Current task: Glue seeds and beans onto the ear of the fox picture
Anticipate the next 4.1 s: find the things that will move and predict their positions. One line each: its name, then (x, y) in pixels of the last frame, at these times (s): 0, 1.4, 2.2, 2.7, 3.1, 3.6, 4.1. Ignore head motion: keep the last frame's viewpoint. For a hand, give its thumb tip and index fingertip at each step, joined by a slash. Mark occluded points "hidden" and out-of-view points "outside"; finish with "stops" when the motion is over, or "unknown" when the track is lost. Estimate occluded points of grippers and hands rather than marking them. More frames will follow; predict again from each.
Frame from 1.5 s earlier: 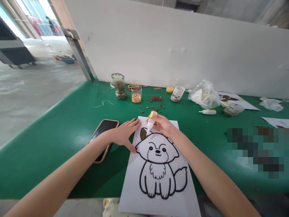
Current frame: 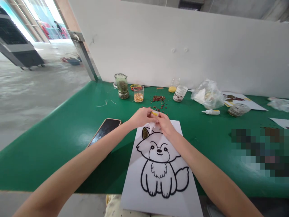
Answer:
left hand: (157, 120)/(157, 116) (156, 122)/(154, 120) (156, 122)/(154, 120) (156, 121)/(155, 119) (155, 121)/(156, 118) (156, 122)/(156, 118) (151, 124)/(152, 114)

